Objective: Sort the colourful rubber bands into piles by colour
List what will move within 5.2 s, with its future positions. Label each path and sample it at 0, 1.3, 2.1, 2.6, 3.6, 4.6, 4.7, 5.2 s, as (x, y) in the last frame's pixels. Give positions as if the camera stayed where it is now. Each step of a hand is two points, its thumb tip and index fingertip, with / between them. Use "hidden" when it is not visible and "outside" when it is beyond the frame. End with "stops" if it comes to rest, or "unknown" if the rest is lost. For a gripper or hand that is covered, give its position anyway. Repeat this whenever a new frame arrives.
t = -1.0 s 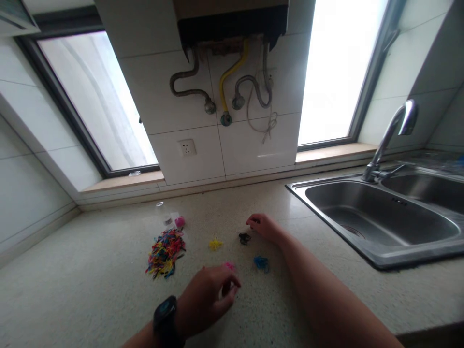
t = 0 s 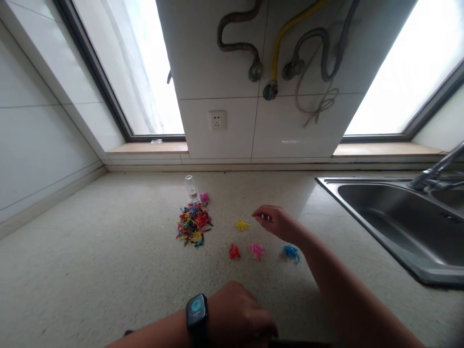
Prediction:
yellow rubber band: hidden hidden hidden (210, 218) (244, 228) hidden hidden hidden
left hand: (266, 339)/(272, 337) (267, 344)/(273, 336) (268, 345)/(272, 335) (267, 343)/(272, 334) (266, 341)/(272, 334) (198, 216)/(200, 212) (197, 216)/(199, 211) (200, 219)/(201, 217)
right hand: (257, 218)/(253, 218) (205, 221)/(208, 218) (207, 222)/(210, 219) (210, 221)/(213, 219) (249, 231)/(249, 233) (278, 202)/(276, 206) stops

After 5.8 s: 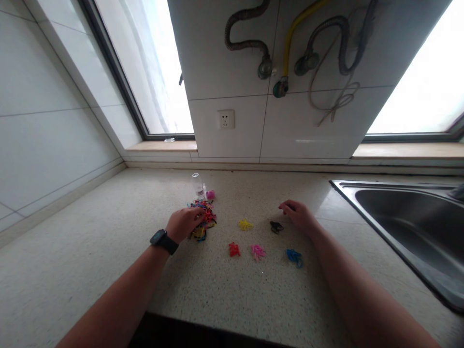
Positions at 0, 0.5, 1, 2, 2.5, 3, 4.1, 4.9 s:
red rubber band: hidden hidden (202, 208) (224, 221) (230, 245) (229, 248) (230, 249) hidden
left hand: (205, 216)/(204, 214) (206, 216)/(208, 215) (203, 209)/(203, 207) (222, 225)/(221, 225) (226, 247)/(231, 245) (227, 250)/(230, 249) (227, 251)/(226, 249) (237, 265)/(251, 255)

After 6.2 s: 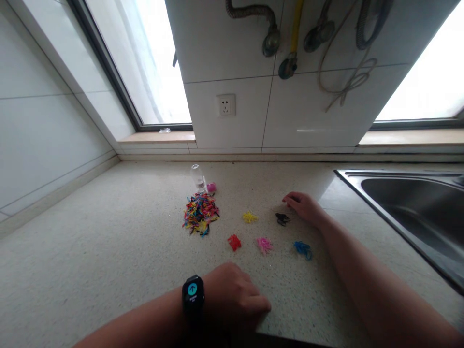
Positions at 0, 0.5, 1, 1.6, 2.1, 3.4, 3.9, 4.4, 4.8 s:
left hand: (261, 314)/(256, 310) (264, 321)/(258, 316) (264, 321)/(258, 316) (263, 328)/(266, 317) (261, 326)/(265, 314) (261, 320)/(256, 314) (261, 320)/(254, 314) (222, 229)/(226, 227) (211, 220)/(210, 219)
right hand: (285, 199)/(283, 202) (285, 199)/(283, 202) (284, 199)/(282, 201) (212, 227)/(212, 224) (209, 224)/(210, 224) (279, 201)/(277, 203) (287, 202)/(285, 204) stops

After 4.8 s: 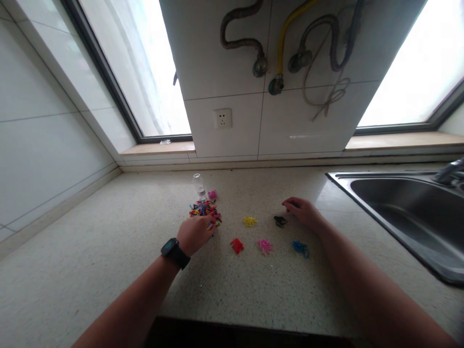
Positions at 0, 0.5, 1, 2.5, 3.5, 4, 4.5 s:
yellow rubber band: hidden (217, 226) (217, 226) (249, 219) hidden hidden hidden
left hand: (214, 225)/(213, 225) (215, 225)/(213, 227) (216, 225)/(214, 227) (248, 218)/(245, 218) (270, 334)/(275, 327) (270, 338)/(272, 330) (268, 338)/(271, 330)

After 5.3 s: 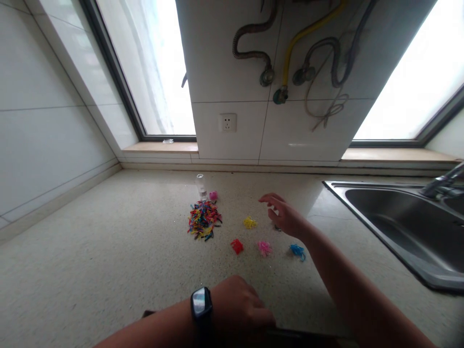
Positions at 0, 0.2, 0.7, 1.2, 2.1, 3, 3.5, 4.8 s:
black rubber band: hidden hidden (217, 224) (239, 209) (282, 224) hidden hidden hidden
left hand: (268, 337)/(269, 327) (269, 338)/(270, 326) (266, 335)/(267, 325) (265, 336)/(267, 326) (261, 325)/(270, 327) stops
right hand: (270, 212)/(258, 202) (248, 224)/(234, 212) (230, 233)/(219, 224) (254, 221)/(241, 213) (291, 224)/(284, 224) (292, 214)/(286, 214) stops

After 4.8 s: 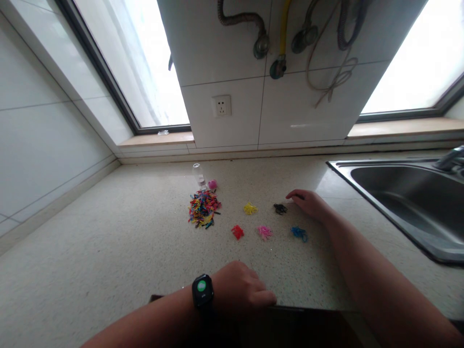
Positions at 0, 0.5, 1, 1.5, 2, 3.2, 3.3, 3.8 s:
pink rubber band: hidden hidden hidden hidden (206, 212) (263, 237) stops
left hand: (265, 306)/(264, 303) (266, 307)/(265, 303) (257, 287)/(259, 284) (211, 211)/(209, 209) (210, 213)/(203, 214) (263, 245)/(260, 246) (262, 244)/(258, 246) (260, 258)/(260, 259)

